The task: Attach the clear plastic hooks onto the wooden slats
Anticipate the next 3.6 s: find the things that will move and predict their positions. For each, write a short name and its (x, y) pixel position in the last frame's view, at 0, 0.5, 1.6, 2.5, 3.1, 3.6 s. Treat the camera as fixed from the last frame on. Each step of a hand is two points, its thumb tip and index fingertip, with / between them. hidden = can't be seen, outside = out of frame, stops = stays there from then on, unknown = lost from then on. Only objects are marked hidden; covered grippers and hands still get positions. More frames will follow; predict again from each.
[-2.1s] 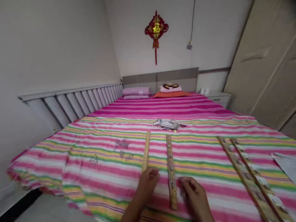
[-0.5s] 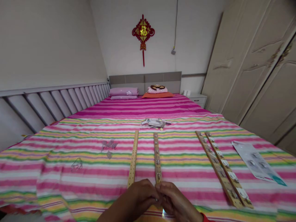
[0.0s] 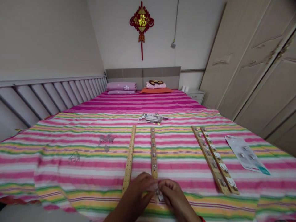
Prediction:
wooden slat with hooks: (154, 157) (154, 157) (154, 157) (154, 155) (160, 154) (178, 154)
clear plastic hook: (160, 194) (157, 187) (155, 180) stops
left hand: (155, 191)/(159, 187) (154, 181)/(150, 184) (154, 175)/(150, 177) (155, 171)/(151, 180) (155, 162)/(156, 160) (179, 160)/(177, 160)
right hand: (159, 183)/(161, 191) (160, 179)/(161, 186) (157, 173)/(162, 181) (159, 187)/(157, 180) (171, 184)/(169, 184) (193, 184)/(189, 182)

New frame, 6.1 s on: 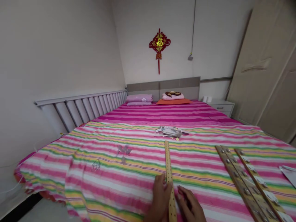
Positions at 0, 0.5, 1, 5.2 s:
light perforated wooden slat: (170, 178) (168, 170) stops
clear plastic hook: (124, 160) (124, 161) (131, 159) (167, 144)
left hand: (167, 182)/(166, 174) (127, 163)/(125, 163) (128, 160)/(127, 162) (128, 152)/(128, 151)

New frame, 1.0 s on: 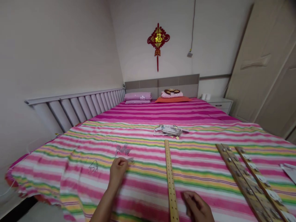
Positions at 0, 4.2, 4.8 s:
clear plastic hook: (129, 160) (167, 143) (167, 143)
left hand: (126, 162)/(126, 164) (126, 153)/(127, 152) (124, 151)/(125, 153)
right hand: (184, 193)/(183, 196) (174, 160)/(176, 164) (175, 169)/(175, 171)

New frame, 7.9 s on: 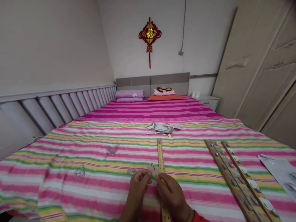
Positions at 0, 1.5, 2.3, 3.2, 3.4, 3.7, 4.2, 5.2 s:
clear plastic hook: (154, 170) (160, 149) stops
clear plastic hook: (132, 171) (132, 171) (132, 171) (132, 171) (132, 171) (132, 171) (132, 171) (156, 203)
left hand: (151, 171)/(150, 175) (159, 148)/(158, 149) (159, 148)/(157, 150) (158, 146)/(155, 149) unknown
right hand: (161, 183)/(154, 179) (163, 148)/(165, 151) (163, 149)/(165, 153) (162, 150)/(164, 153) (162, 149)/(165, 154) (167, 150)/(167, 155) (168, 172)/(169, 177) (159, 195)/(162, 205)

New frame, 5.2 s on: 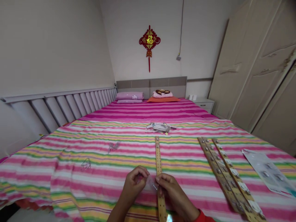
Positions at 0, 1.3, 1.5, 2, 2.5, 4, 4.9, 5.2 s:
clear plastic hook: (153, 184) (158, 154) stops
clear plastic hook: hidden hidden hidden hidden hidden (108, 154) (155, 176) (158, 182)
left hand: (145, 178)/(145, 178) (156, 151)/(156, 152) (156, 151)/(155, 152) (156, 152)/(155, 153) (156, 153)/(154, 154) (107, 158)/(107, 159) (147, 178)/(147, 179) (152, 177)/(151, 178)
right hand: (156, 176)/(157, 184) (161, 152)/(163, 156) (161, 151)/(163, 155) (161, 151)/(164, 155) (160, 151)/(162, 156) (162, 152)/(163, 153) (156, 171)/(154, 175) (160, 176)/(159, 181)

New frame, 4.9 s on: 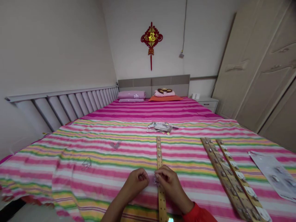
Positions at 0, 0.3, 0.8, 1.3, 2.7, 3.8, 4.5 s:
clear plastic hook: (156, 178) (159, 184) (161, 173) (161, 168) stops
left hand: (148, 180)/(147, 181) (152, 179)/(151, 180) (158, 169)/(156, 170) (158, 164)/(157, 165) (157, 165)/(156, 165) (120, 149)/(118, 149) (118, 150)/(117, 153)
right hand: (156, 173)/(154, 177) (161, 179)/(160, 183) (164, 170)/(165, 174) (164, 163)/(165, 168) (163, 164)/(164, 169) (164, 165)/(165, 165) (165, 165)/(165, 165)

